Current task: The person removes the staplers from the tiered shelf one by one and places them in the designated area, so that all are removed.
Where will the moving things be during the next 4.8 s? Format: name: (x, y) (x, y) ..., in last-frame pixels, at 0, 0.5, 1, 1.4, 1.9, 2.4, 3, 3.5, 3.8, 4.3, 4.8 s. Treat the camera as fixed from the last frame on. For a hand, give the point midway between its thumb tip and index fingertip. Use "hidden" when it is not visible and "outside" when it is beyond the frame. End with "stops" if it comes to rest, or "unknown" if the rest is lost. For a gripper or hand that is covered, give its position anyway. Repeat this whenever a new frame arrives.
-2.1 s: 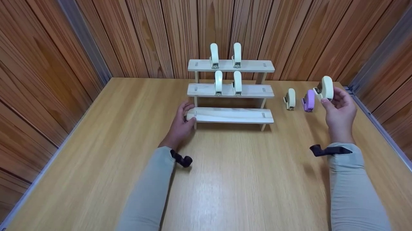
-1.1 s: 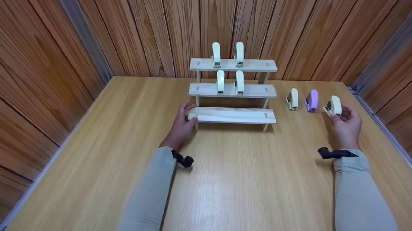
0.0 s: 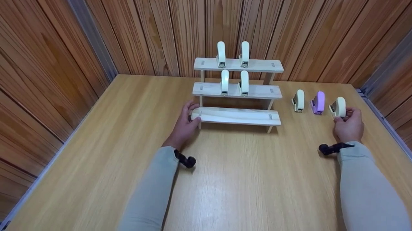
right hand: (345, 112) (344, 111) (348, 108) (334, 101) (316, 92) (292, 87) (265, 86) (252, 87) (249, 88) (247, 90) (250, 93)

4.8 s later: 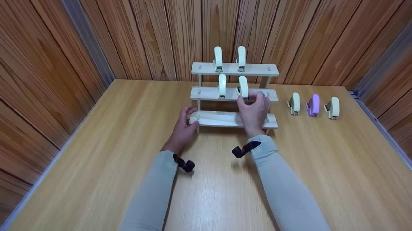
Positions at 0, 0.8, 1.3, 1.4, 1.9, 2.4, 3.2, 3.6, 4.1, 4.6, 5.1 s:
cream stapler: (243, 88) (256, 92) (256, 91) (256, 91) (256, 91) (259, 93) (282, 96) (287, 98) (286, 104) (283, 108) (281, 109)
right hand: (247, 96) (261, 100) (261, 98) (261, 98) (261, 96) (264, 97) (286, 102) (292, 104) (291, 110) (289, 112) (287, 113)

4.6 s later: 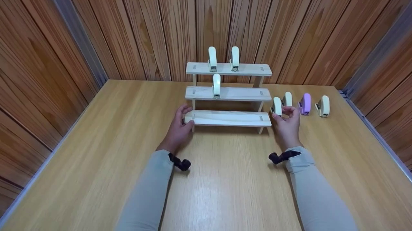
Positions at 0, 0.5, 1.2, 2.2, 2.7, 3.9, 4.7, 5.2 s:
right hand: (282, 111) (280, 111) (279, 111) (283, 103) (280, 93) (232, 92) (220, 91) (222, 89)

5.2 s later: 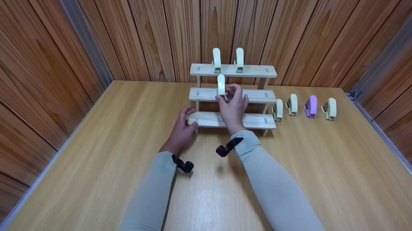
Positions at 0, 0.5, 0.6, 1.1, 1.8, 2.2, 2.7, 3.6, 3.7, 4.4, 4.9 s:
cream stapler: (221, 87) (223, 85) (225, 86) (240, 89) (261, 95) (274, 100) (290, 104) (302, 114) (302, 115) (299, 121) (298, 123)
right hand: (226, 91) (228, 91) (231, 92) (246, 95) (268, 101) (280, 104) (293, 108) (306, 118) (306, 118) (304, 122) (303, 126)

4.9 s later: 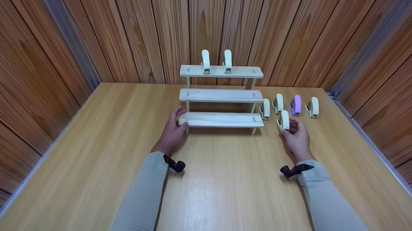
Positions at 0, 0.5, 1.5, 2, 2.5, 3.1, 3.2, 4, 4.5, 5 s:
cream stapler: (227, 62) (227, 62) (227, 62) (227, 62) (227, 62) (227, 62) (227, 62) (227, 61) (228, 62) (238, 68)
right hand: (288, 124) (289, 125) (286, 104) (264, 80) (247, 68) (233, 65) (232, 64) (232, 64) (232, 65) (242, 72)

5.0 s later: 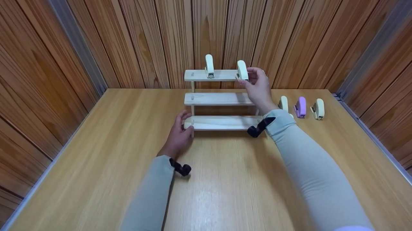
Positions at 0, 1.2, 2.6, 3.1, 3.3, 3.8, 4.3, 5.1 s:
cream stapler: (241, 71) (273, 87) (307, 111) (310, 119) (310, 120) (309, 124) stops
right hand: (246, 75) (279, 91) (313, 115) (315, 121) (314, 122) (313, 126) stops

